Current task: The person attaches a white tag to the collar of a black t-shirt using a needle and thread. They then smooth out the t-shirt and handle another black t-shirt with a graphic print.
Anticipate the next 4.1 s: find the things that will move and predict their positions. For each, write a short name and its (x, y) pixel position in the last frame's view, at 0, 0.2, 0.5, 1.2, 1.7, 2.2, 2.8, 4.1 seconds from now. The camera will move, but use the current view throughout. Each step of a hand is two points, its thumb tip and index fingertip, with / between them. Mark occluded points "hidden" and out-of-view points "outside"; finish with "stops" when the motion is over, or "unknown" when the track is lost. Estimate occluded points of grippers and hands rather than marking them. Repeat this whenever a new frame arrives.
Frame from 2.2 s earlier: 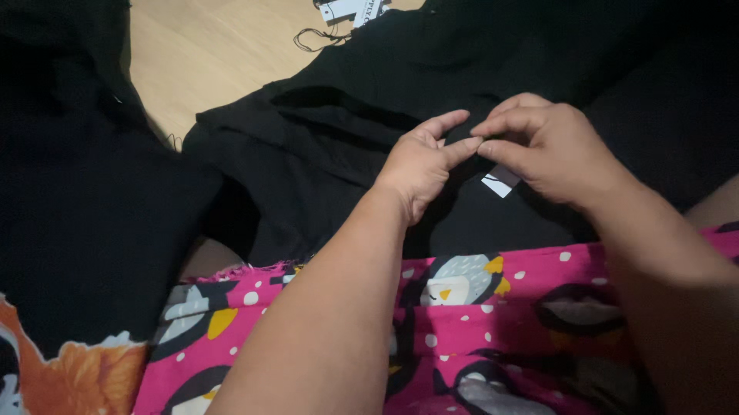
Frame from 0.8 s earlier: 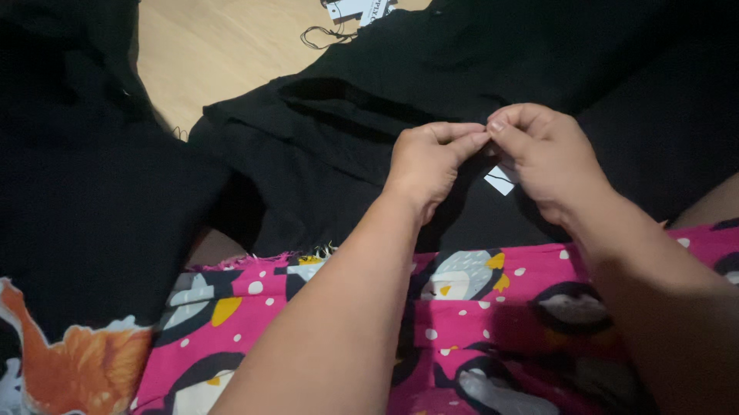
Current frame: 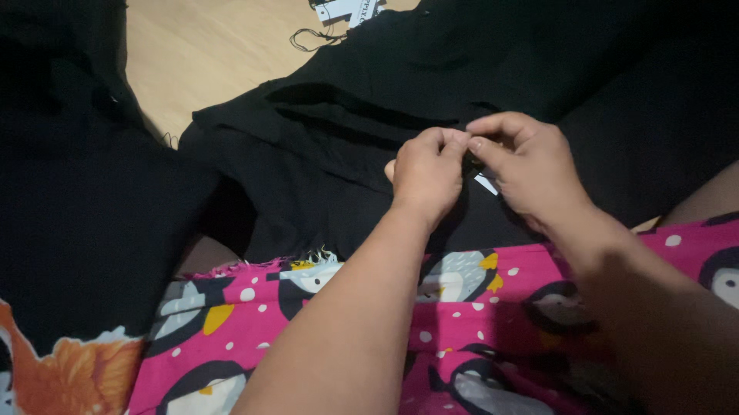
white hang tag with black string: (486, 183) (487, 184) (492, 185) (486, 176) (554, 133) (551, 136) (481, 192) (482, 197)
left hand: (464, 136)/(468, 143) (460, 141)/(465, 151) (477, 136)/(476, 143) (475, 136)/(475, 143) (458, 137)/(459, 152) (471, 135)/(470, 145) (377, 118)/(392, 123) (444, 111)/(452, 140)
right hand: (473, 141)/(469, 131) (480, 142)/(476, 138) (479, 149)/(481, 141) (484, 138)/(479, 140) (474, 139)/(477, 144) (486, 136)/(479, 145) (476, 151)/(477, 141) (476, 166)/(455, 143)

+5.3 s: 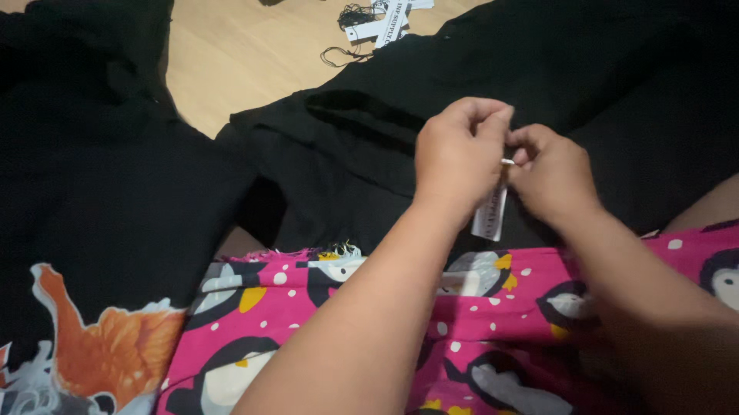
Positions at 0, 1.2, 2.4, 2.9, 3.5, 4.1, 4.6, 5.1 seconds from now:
white hang tag with black string: (493, 205) (554, 208) (543, 211) (557, 168) (535, 197) (539, 187) (538, 188) (533, 182)
left hand: (502, 114)/(506, 114) (473, 141)/(482, 151) (493, 138)/(499, 148) (522, 111)/(534, 114) (535, 96)/(537, 106) (529, 99)/(533, 113) (526, 107)/(528, 121) (516, 113)/(520, 131)
right hand: (511, 168)/(507, 144) (535, 189)/(536, 157) (537, 191)/(539, 180) (554, 107)/(573, 87) (547, 103)/(570, 89) (544, 103)/(563, 93) (531, 114)/(540, 105) (529, 119)/(530, 106)

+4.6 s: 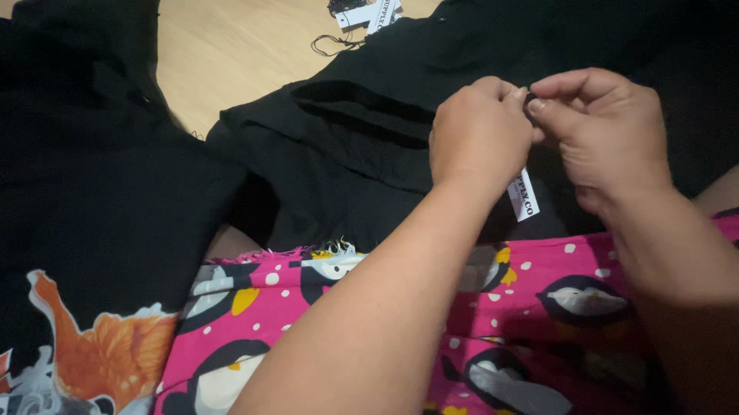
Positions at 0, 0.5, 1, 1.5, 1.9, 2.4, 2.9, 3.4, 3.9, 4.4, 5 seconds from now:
white hang tag with black string: (521, 188) (519, 180) (520, 179) (521, 174) (519, 179) (517, 177) (516, 175) (520, 170) (505, 123) stops
black t-shirt: (485, 108) (485, 108) (485, 108) (485, 108) (485, 108) (485, 108) (485, 108) (485, 108) (486, 109) (484, 100) (479, 69)
left hand: (520, 94)/(523, 108) (510, 100)/(515, 118) (513, 95)/(515, 113) (511, 92)/(513, 107) (515, 97)/(516, 105) (515, 123)/(510, 131) (509, 136)/(501, 144) (476, 175)/(459, 134) (488, 235)/(432, 141) (497, 259)/(502, 159) (457, 204)/(478, 175)
right hand: (527, 100)/(536, 91) (524, 105)/(525, 92) (531, 100)/(561, 76) (533, 101)/(565, 77) (526, 105)/(556, 83) (514, 137)/(530, 116) (507, 147)/(528, 128) (530, 134)/(518, 119) (622, 130)/(688, 86) (588, 141)/(638, 101) (596, 127)/(687, 115)

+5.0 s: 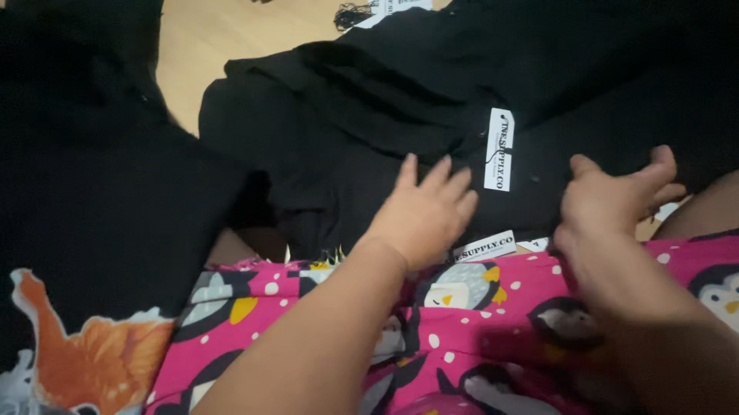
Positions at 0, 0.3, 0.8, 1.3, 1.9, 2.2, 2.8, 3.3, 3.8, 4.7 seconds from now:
black t-shirt: (479, 101) (490, 103) (503, 106) (495, 75) (480, 69) (496, 69) (502, 74) (513, 76) (517, 56) (77, 105)
left hand: (450, 224)/(471, 198) (452, 226)/(459, 218) (475, 247)/(477, 165) (366, 160)/(368, 155) (391, 164)/(359, 61) (388, 167)/(383, 30) (390, 154)/(379, 133) (383, 186)/(389, 126) (341, 127)/(358, 109) outside
right hand: (579, 160)/(659, 155) (556, 161)/(622, 135) (637, 127)/(648, 124) (641, 48)/(649, 49) (598, 76)/(629, 78) (622, 129)/(695, 147) (648, 135)/(697, 139) (641, 137)/(642, 115) (595, 103)/(599, 96) (248, 76)/(261, 66)

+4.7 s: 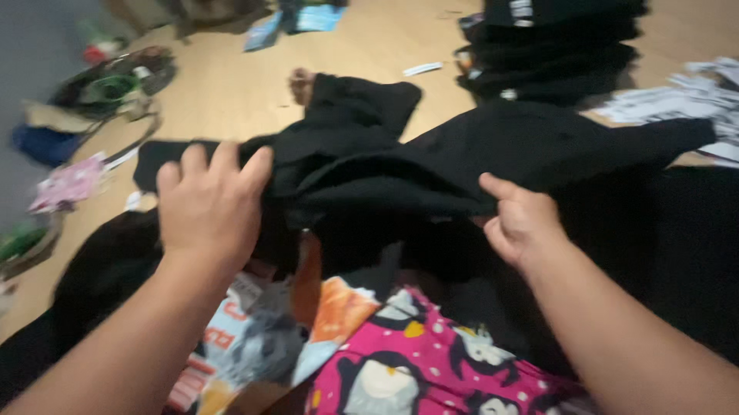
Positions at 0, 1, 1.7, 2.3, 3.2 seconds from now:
black t-shirt: (404, 171) (243, 286) (271, 295) (240, 316) (215, 277)
left hand: (249, 181)/(260, 163) (60, 332)/(44, 340) (208, 285)/(174, 264) (198, 344)/(184, 323) (171, 322)/(141, 280)
right hand: (480, 175)/(489, 171) (379, 224)/(395, 246) (374, 246)/(433, 271) (276, 282)/(257, 247) (249, 212)/(244, 206)

